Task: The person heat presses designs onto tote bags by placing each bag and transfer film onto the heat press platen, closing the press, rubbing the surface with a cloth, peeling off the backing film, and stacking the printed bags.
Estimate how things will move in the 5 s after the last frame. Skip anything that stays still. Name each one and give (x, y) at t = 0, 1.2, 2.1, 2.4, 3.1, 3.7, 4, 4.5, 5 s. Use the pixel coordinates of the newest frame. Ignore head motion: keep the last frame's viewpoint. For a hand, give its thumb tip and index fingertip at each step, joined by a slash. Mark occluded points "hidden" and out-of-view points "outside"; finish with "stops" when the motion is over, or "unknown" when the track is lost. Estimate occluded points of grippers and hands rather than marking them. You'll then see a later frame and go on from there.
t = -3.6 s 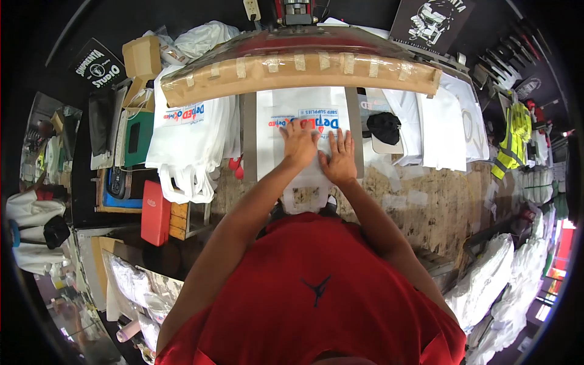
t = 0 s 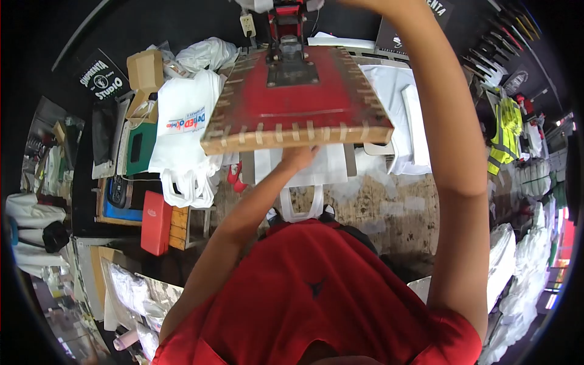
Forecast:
red heat press lid with handle: hidden (305, 104) (297, 118) stops
black cloth: (375, 129) (375, 129) (375, 129) (373, 128) (383, 134) (336, 160) (325, 167) (319, 161) (328, 176)

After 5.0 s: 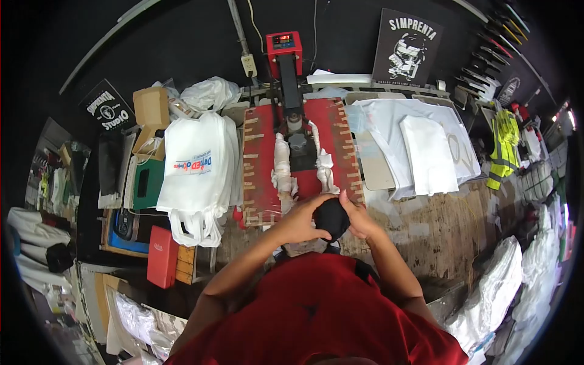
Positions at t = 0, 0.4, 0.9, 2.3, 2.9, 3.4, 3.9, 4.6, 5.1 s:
white tote bag with printed logo: (307, 238) (307, 238) (307, 238) (307, 238) (307, 238) (307, 238) (307, 238) (305, 223) (302, 195)
black cloth: (331, 218) (331, 231) (313, 198) (295, 194) (296, 197) (297, 192) (339, 243) (349, 227) (350, 255)
left hand: (330, 235)/(333, 190) (325, 235)/(334, 216) (300, 197)/(314, 183) (296, 132)/(269, 127) (297, 134)/(288, 136) (297, 137)/(283, 142) (276, 219)/(285, 226) (268, 222)/(269, 224) (272, 246)/(272, 252)
right hand: (345, 188)/(330, 198) (341, 211)/(312, 220) (307, 198)/(303, 180) (291, 203)/(293, 180) (290, 205)/(296, 182) (292, 202)/(300, 177) (345, 250)/(324, 228) (348, 221)/(345, 215) (344, 245)/(345, 242)

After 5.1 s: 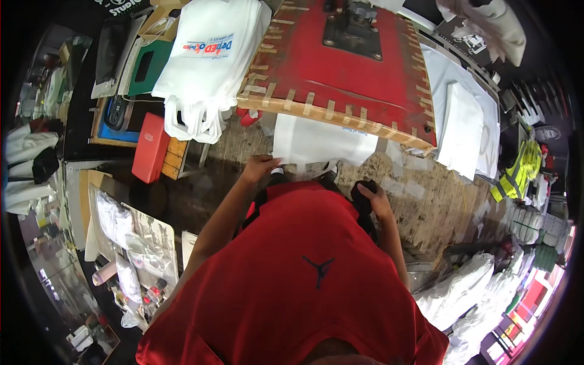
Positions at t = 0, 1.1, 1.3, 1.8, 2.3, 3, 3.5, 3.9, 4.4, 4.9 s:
black cloth: (363, 196) hidden hidden hidden (289, 84) (313, 89) (346, 104) (360, 124) (355, 93) (300, 89)
left hand: (279, 158)/(277, 164) (260, 151)/(262, 156) (271, 148)/(268, 155) (264, 156)/(266, 161) (263, 146)/(261, 151) (264, 167)/(263, 171) (271, 160)/(266, 161) (284, 169)/(279, 171) (285, 170)/(282, 173) (280, 159)/(276, 161)
right hand: (361, 183)/(360, 180) (279, 102)/(283, 96) (292, 99)/(296, 92) (317, 105)/(320, 99) (288, 73)/(291, 68) (311, 87)/(312, 82) (338, 97)/(340, 93) (356, 116)/(360, 112) (349, 89)/(353, 87) (296, 87)/(299, 83)

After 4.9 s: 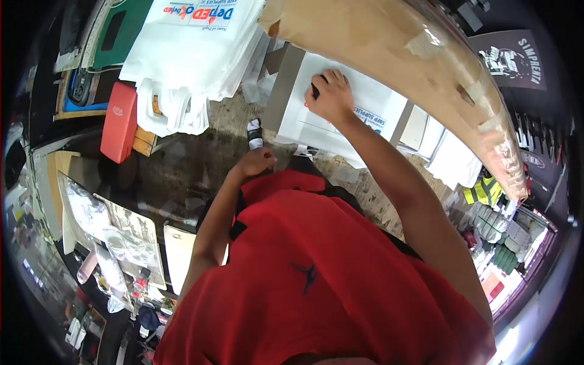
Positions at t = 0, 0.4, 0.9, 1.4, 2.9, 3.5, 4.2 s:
clear logo transfer film: (349, 115) (349, 115) (349, 115) (349, 115) (355, 129) (341, 120) (369, 126)
black cloth: (318, 91) (310, 89) (358, 136) (309, 63) (322, 97) (359, 97) (413, 128)
left hand: (276, 158)/(270, 157) (282, 162)/(276, 159) (268, 159)/(266, 161) (279, 157)/(279, 151) (297, 131)/(302, 119) (296, 141)/(297, 121) (303, 153)/(295, 119)
right hand: (312, 87)/(317, 83) (309, 86)/(315, 82) (354, 130)/(358, 128) (301, 62)/(307, 58) (312, 126)/(321, 101) (348, 111)/(363, 95) (408, 127)/(424, 127)

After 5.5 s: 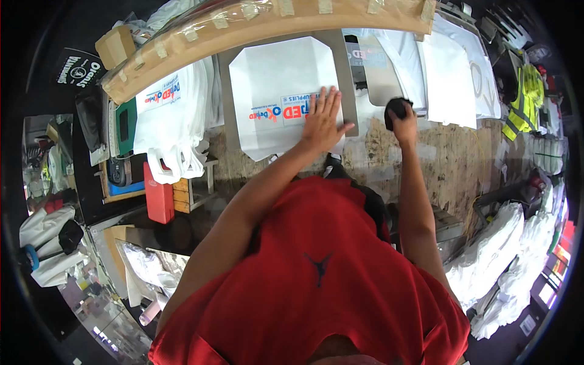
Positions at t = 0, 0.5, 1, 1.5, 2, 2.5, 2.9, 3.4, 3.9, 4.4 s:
white tote bag with printed logo: (285, 99) (285, 99) (284, 105) (239, 107) (137, 100) (156, 102) (172, 107) (172, 107) (172, 107) hidden
black cloth: (398, 112) (389, 84) stops
plain white tote bag: (449, 82) (449, 82) (449, 82) (449, 82) (449, 82) (449, 82) (449, 82) (451, 80) (464, 87) (441, 175)
left hand: (351, 122)/(336, 89) (232, 138)/(211, 134) (249, 154)/(251, 148) (199, 140)/(191, 126) (130, 140)/(130, 144) (147, 142)/(135, 145) (152, 133)/(137, 138) (250, 180)/(250, 166) (353, 142)/(350, 138) (431, 174)/(437, 163)
right hand: (391, 108)/(403, 99) (367, 130)/(369, 130) (330, 153)/(330, 157) (266, 159)/(264, 150) (169, 117)/(174, 102) (244, 118)/(245, 115) (407, 118)/(405, 118) (449, 117)/(457, 115) (460, 119)/(459, 116) (412, 227)/(417, 216)

